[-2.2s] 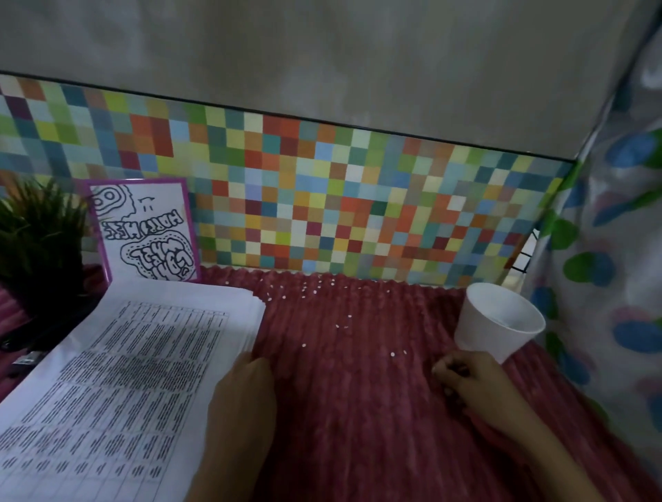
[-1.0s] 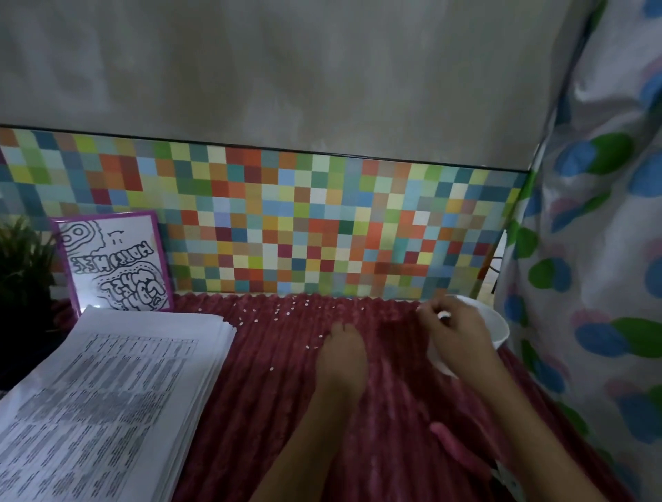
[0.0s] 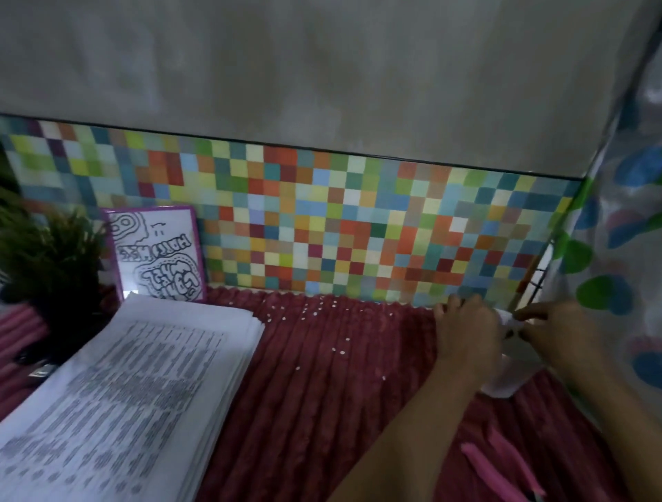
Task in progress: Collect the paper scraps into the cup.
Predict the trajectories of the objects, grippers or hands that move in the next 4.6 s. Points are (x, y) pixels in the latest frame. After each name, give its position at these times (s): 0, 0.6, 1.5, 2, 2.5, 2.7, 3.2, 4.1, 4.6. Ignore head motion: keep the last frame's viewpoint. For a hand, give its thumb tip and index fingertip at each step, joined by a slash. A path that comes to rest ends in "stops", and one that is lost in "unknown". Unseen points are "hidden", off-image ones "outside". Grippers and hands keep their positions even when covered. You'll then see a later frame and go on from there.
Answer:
left hand: (494, 322)/(490, 320) (284, 354)/(290, 356) (324, 332)/(319, 345) (327, 364)/(325, 362) (332, 338)/(329, 347) (339, 349)/(331, 349) (328, 337)/(326, 346) (463, 280)/(456, 297) (486, 321)/(490, 319)
right hand: (517, 327)/(517, 321) (381, 386)/(384, 375) (345, 352)/(345, 364) (356, 331)/(350, 344) (345, 336)/(343, 343) (357, 330)/(353, 337) (360, 331)/(354, 333) (498, 285)/(503, 304) (528, 326)/(507, 325)

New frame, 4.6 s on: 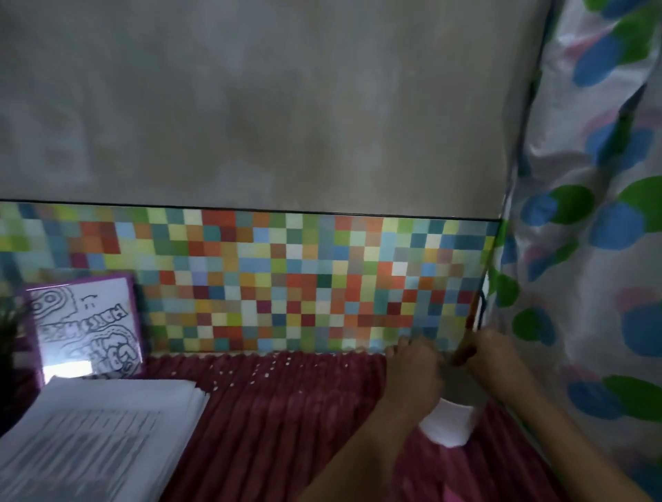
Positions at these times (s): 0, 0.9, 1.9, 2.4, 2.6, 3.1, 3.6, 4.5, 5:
left hand: (430, 365)/(435, 362) (266, 370)/(249, 379) (259, 377)/(253, 368) (245, 353)/(247, 358) (324, 328)/(326, 335) (435, 362)/(430, 365) (414, 354)/(428, 346) (288, 380)/(287, 393) (310, 360)/(319, 367)
right hand: (469, 365)/(450, 367) (261, 378)/(264, 380) (281, 356)/(276, 362) (296, 346)/(285, 347) (353, 308)/(353, 318) (457, 367)/(454, 367) (465, 352)/(443, 349) (351, 368)/(344, 372) (344, 347)/(340, 352)

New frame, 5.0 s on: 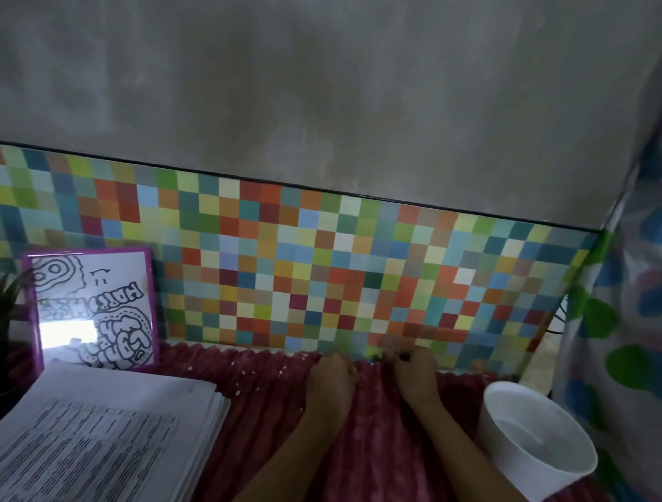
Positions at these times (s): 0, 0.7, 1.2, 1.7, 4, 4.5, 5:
left hand: (346, 368)/(355, 377) (338, 356)/(337, 366) (507, 388)/(504, 401) (511, 396)/(520, 400) (276, 356)/(276, 352) (379, 329)/(379, 332) (508, 407)/(503, 414)
right hand: (385, 357)/(382, 364) (420, 324)/(417, 329) (558, 397)/(547, 406) (553, 416)/(544, 406) (324, 365)/(319, 372) (452, 324)/(461, 343) (558, 422)/(552, 413)

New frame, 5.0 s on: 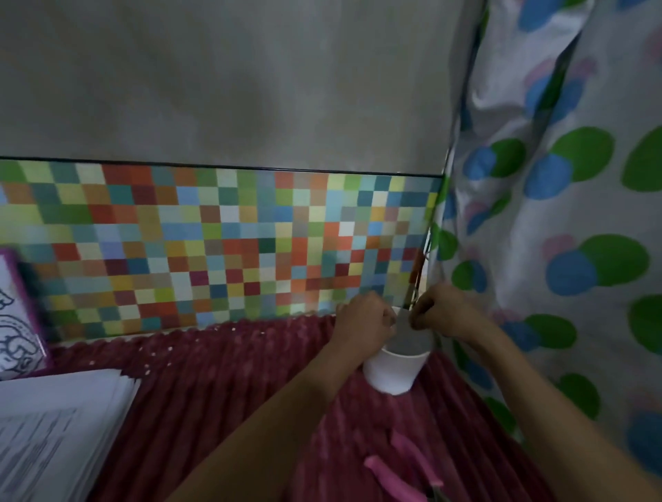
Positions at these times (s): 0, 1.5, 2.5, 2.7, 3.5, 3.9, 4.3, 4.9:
left hand: (380, 324)/(375, 330) (239, 326)/(236, 332) (203, 346)/(194, 345) (201, 361)/(197, 352) (379, 315)/(385, 312) (377, 316)/(382, 320) (301, 304)/(307, 284) (170, 344)/(172, 347)
right hand: (415, 326)/(411, 321) (274, 332)/(265, 344) (220, 325)/(218, 334) (232, 320)/(224, 329) (407, 317)/(401, 322) (412, 317)/(401, 318) (319, 287)/(315, 281) (232, 332)/(231, 332)

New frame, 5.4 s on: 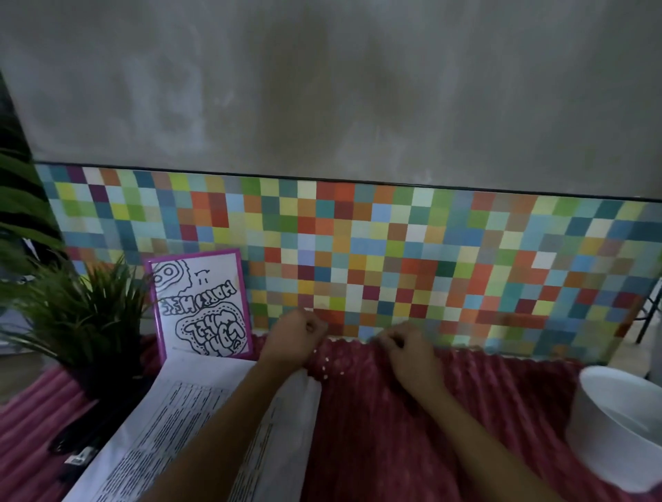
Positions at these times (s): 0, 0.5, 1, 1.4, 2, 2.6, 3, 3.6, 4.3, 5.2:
left hand: (321, 328)/(317, 344) (321, 362)/(309, 377) (356, 318)/(350, 330) (609, 389)/(619, 416) (618, 387)/(614, 390) (603, 397)/(618, 375) (553, 365)/(543, 343) (275, 344)/(269, 358) (291, 329)/(287, 335) (312, 314)/(312, 314)
right hand: (384, 341)/(379, 349) (348, 367)/(343, 355) (478, 304)/(482, 321) outside/(657, 400) outside/(648, 396) outside/(651, 379) (570, 342)/(559, 326) (324, 376)/(337, 385) (335, 354)/(332, 362) (487, 295)/(484, 307)

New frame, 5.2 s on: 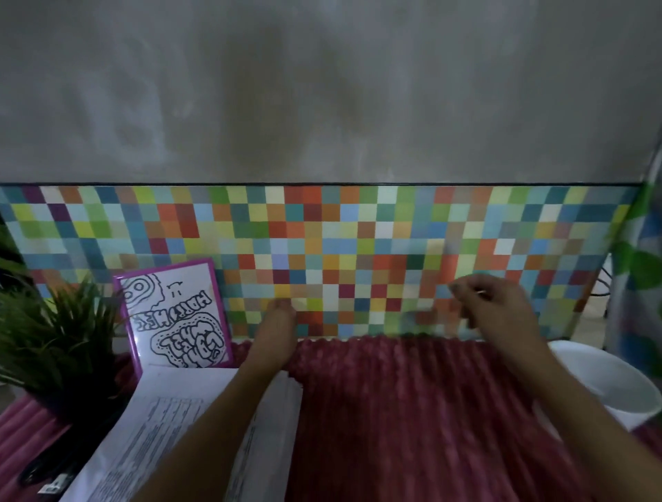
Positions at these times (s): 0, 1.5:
left hand: (291, 317)/(291, 317) (573, 356)/(587, 329)
right hand: (452, 284)/(450, 295) (628, 351)/(609, 342)

